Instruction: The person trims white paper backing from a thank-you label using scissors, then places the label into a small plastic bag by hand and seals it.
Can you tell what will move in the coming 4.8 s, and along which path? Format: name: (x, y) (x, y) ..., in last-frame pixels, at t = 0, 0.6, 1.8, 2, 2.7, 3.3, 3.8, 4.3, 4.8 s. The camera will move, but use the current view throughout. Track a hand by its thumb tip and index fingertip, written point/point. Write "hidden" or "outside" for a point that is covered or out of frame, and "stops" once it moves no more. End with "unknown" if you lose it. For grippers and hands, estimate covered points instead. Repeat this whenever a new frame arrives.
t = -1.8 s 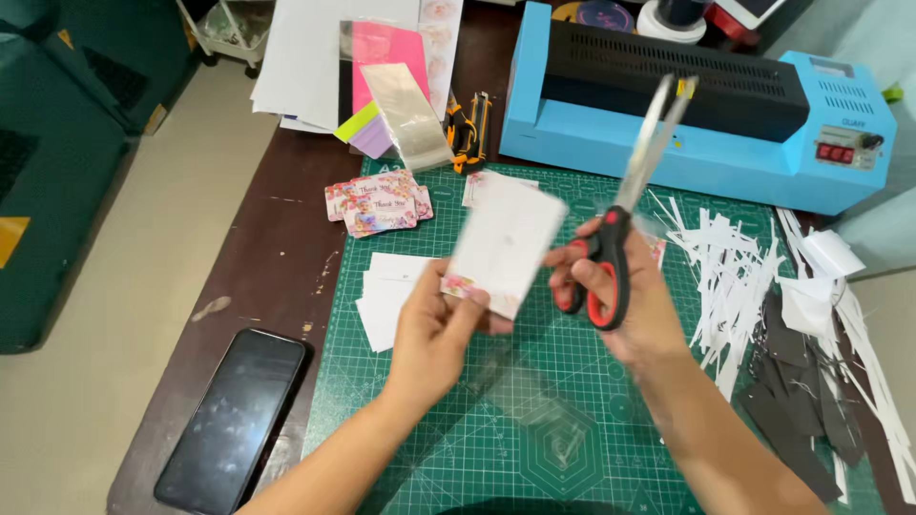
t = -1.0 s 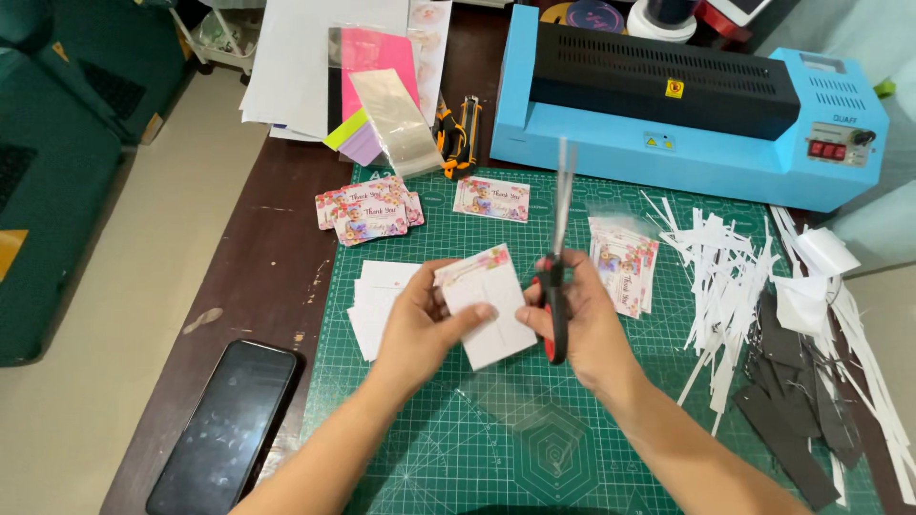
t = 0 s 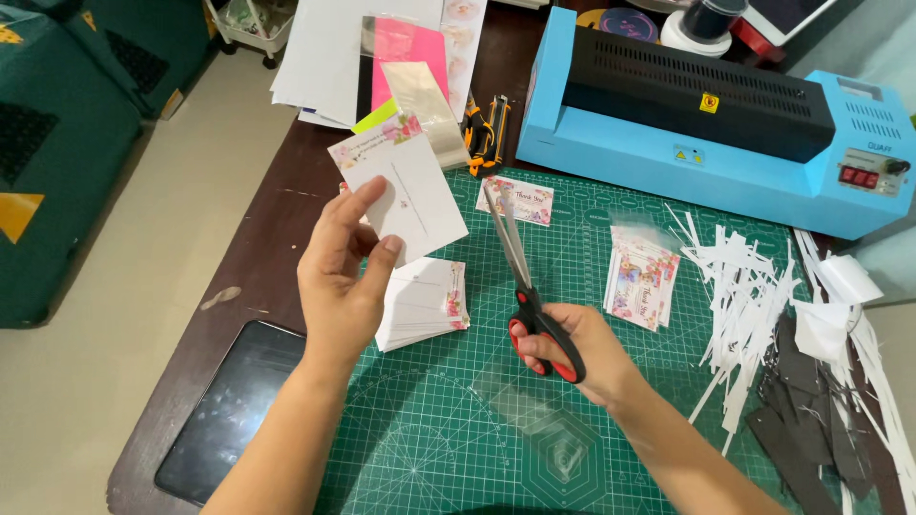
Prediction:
red and black scissors: (527, 298) (518, 314) stops
white backing card with floral header: (401, 189) (451, 213) (477, 226) (476, 226) (482, 231) (484, 232) (479, 229) stops
left hand: (392, 236)/(373, 184) (434, 262)/(424, 204) (450, 273)/(455, 219) (449, 272)/(453, 218) (456, 280)/(462, 228) (457, 280)/(465, 228) (452, 277)/(459, 226) stops
right hand: (515, 347)/(518, 338) (496, 369)/(502, 352) (499, 354)/(504, 348) stops

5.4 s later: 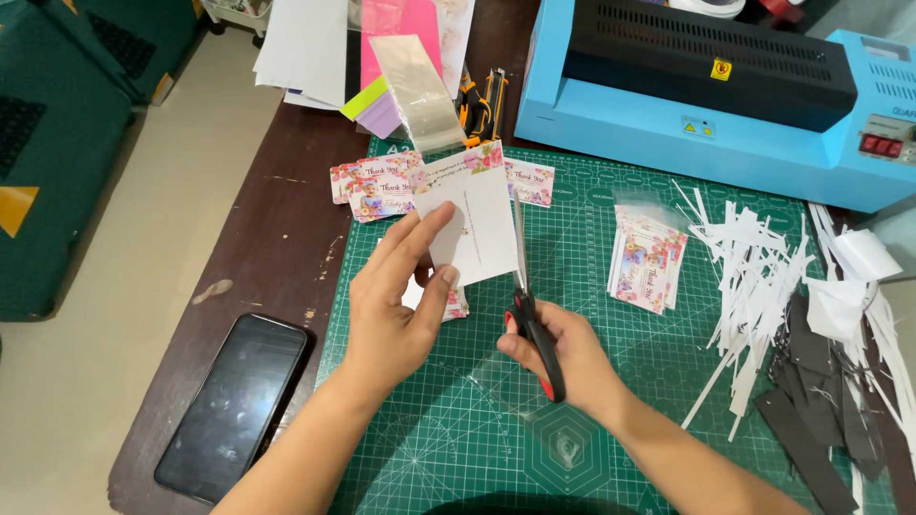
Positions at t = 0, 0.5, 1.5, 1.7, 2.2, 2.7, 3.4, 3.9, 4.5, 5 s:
red and black scissors: (522, 299) (525, 297) (532, 296) (534, 297) (539, 298) (546, 298) (579, 260) (600, 227) (278, 238) (280, 249)
white backing card with floral header: (467, 213) (468, 216) (482, 225) (487, 230) (493, 234) (502, 242) (400, 199) (352, 178) (297, 163) (333, 170)
left hand: (441, 267)/(445, 209) (444, 269)/(446, 213) (458, 276)/(461, 218) (461, 280)/(467, 222) (467, 282)/(476, 228) (471, 288)/(484, 233) (388, 246)/(378, 188) (352, 240)/(320, 175) (310, 233)/(265, 173) (341, 230)/(308, 172)
right hand: (496, 343)/(508, 345) (491, 346)/(512, 348) (492, 350)/(519, 354) (498, 341)/(520, 353) (498, 339)/(525, 351) (500, 339)/(523, 347) (569, 295)/(607, 318) (602, 286)/(630, 288) (391, 233)/(389, 218) (526, 257)/(513, 249)

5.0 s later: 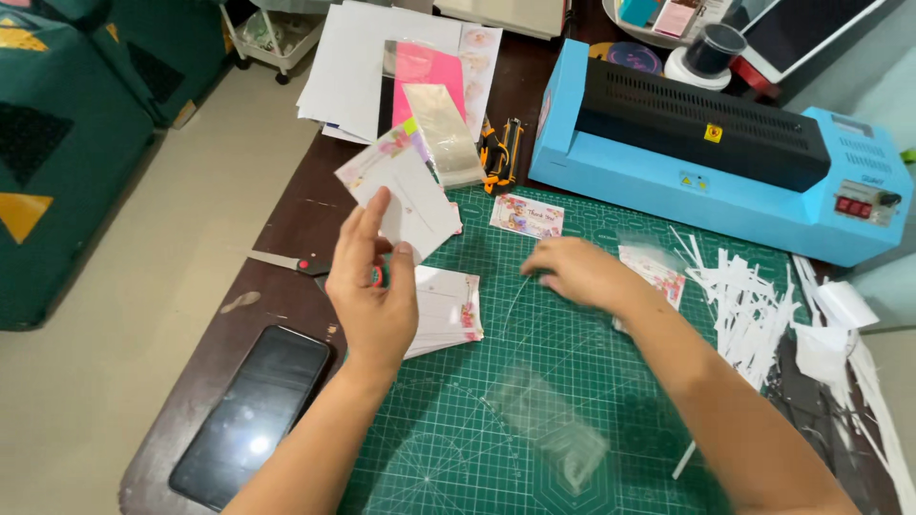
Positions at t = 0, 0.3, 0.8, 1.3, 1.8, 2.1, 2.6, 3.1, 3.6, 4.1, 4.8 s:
white backing card with floral header: (399, 192) (449, 219) (471, 230) (480, 235) (559, 311) (640, 256) (622, 270) (569, 312) (621, 265) (613, 273) (653, 251)
small clear plastic bag: (547, 425) (547, 425) (547, 425) (547, 425) (547, 425) (564, 421) (558, 416) (515, 318) (525, 319) stops
thin white paper sliver: (512, 305) (509, 287) (516, 284) hidden hidden hidden hidden hidden hidden hidden hidden
left hand: (398, 244)/(380, 191) (439, 263)/(437, 216) (457, 268)/(457, 220) (462, 272)/(464, 225) (537, 320)/(560, 303) (544, 413)/(510, 355) (525, 392)/(525, 369) (542, 331)/(537, 310) (523, 309)/(524, 309) (522, 313)/(518, 303) (525, 323)/(521, 319)
right hand: (542, 286)/(531, 278) (531, 282)/(536, 282) (542, 296)/(543, 289) (564, 266)/(569, 279) (552, 348)/(549, 321) (642, 284)/(624, 273) (625, 297)/(627, 255) (578, 326)/(554, 307) (628, 282)/(632, 272) (631, 285)/(650, 254) (681, 270)/(706, 238)

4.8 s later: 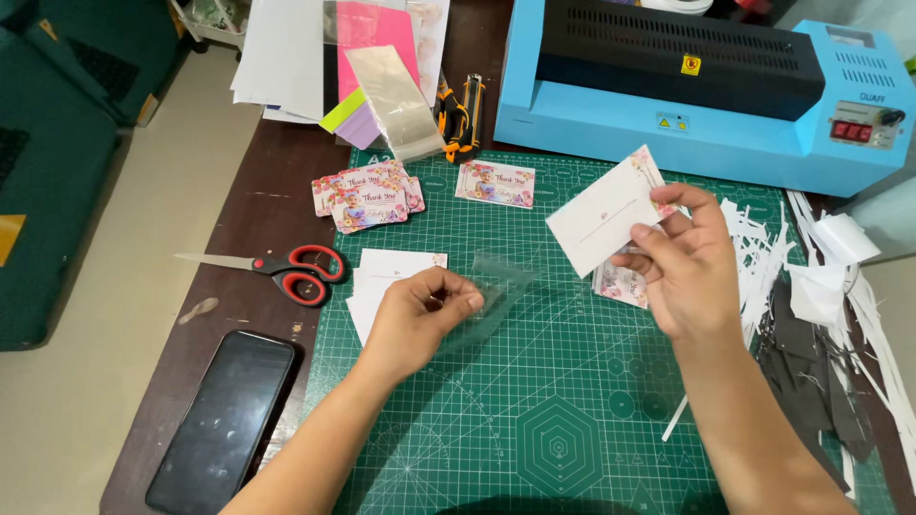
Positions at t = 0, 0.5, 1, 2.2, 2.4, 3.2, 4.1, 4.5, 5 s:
white backing card with floral header: (611, 212) (545, 256) (553, 257) (544, 265) (528, 280) (495, 266) (529, 288) (492, 345) (485, 368)
small clear plastic bag: (484, 300) (480, 315) (488, 318) (491, 323) (496, 331) (482, 347) (495, 353) (492, 348) (485, 362)
left hand: (481, 305)/(477, 300) (487, 312)/(485, 311) (485, 303)/(485, 305) (487, 297)/(490, 292) (494, 306)/(493, 276) (474, 290)/(474, 258) (506, 317)/(502, 316) (488, 301)/(487, 305) (501, 313)/(482, 292)
right hand: (641, 231)/(666, 191) (575, 271)/(596, 208) (581, 268)/(598, 211) (575, 277)/(588, 221) (556, 293)/(565, 234) (516, 313)/(521, 306) (561, 280)/(567, 243) (527, 314)/(521, 300) (508, 333)/(505, 325)

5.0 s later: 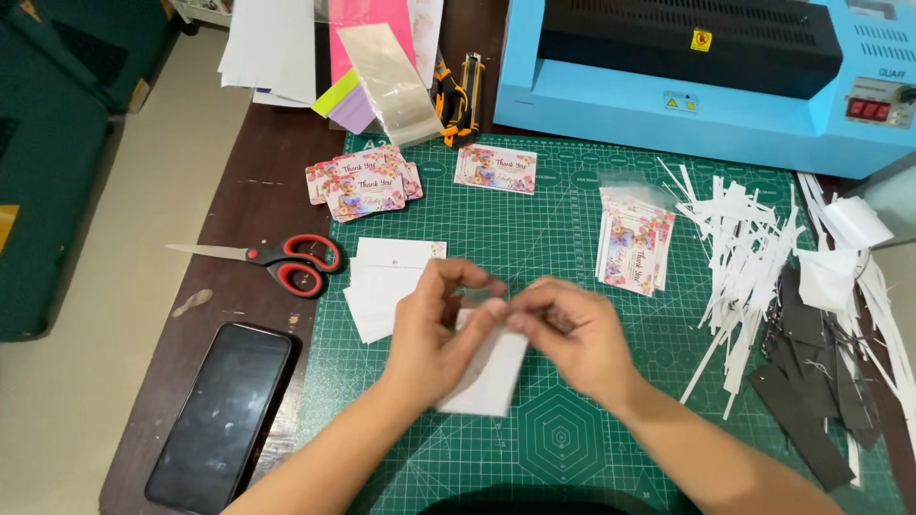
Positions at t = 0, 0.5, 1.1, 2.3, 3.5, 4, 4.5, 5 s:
white backing card with floral header: (485, 360) (514, 352) (494, 334) (483, 318) (489, 340) (491, 338) (493, 330) (501, 338)
small clear plastic bag: (485, 355) (517, 340) (495, 327) (487, 306) (496, 318) (497, 318) (498, 320) (503, 331)
floral thank-you label: (366, 195) (366, 195) (366, 195) (589, 203) (515, 279) (502, 298) (498, 317) (502, 331)
left hand: (501, 304)/(481, 283) (527, 335)/(524, 335) (497, 311)/(499, 311) (493, 304)/(495, 286) (504, 312)/(501, 316) (502, 309)/(504, 315) (504, 312)/(506, 305) (506, 326)/(512, 314)
right hand: (509, 324)/(506, 316) (563, 270)/(538, 297) (430, 195)/(424, 190) (600, 215)/(609, 154) (558, 256)/(560, 233) (573, 244)/(537, 253) (569, 253)/(527, 269) (542, 284)/(519, 277)

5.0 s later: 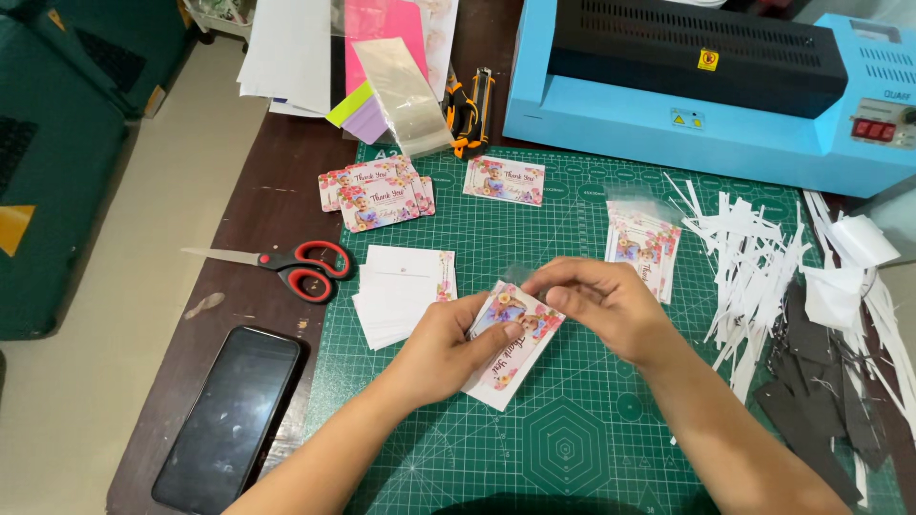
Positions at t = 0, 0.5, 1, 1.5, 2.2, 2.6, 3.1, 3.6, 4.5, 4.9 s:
white backing card with floral header: (508, 346) (512, 354) (512, 352) (507, 339) (511, 343) (508, 337) (637, 256) stops
small clear plastic bag: (511, 339) (515, 348) (515, 346) (510, 334) (514, 337) (512, 329) (640, 248) (634, 253) stops
floral thank-you label: (510, 339) (514, 351) (513, 353) (507, 345) (510, 348) (506, 343) (637, 258) stops
left hand: (514, 334)/(520, 323) (518, 342)/(522, 338) (522, 334)/(520, 343) (516, 323)/(516, 326) (519, 330)/(501, 346) (519, 321)/(501, 338) (440, 301)/(401, 258) (421, 297)/(403, 251) stops
right hand: (550, 294)/(527, 287) (540, 310)/(522, 304) (539, 321)/(524, 315) (541, 316)/(527, 299) (543, 321)/(530, 318) (541, 325)/(524, 311) (667, 239)/(681, 199) (457, 214)/(467, 196) (423, 128)/(437, 140) (433, 152)/(416, 135)

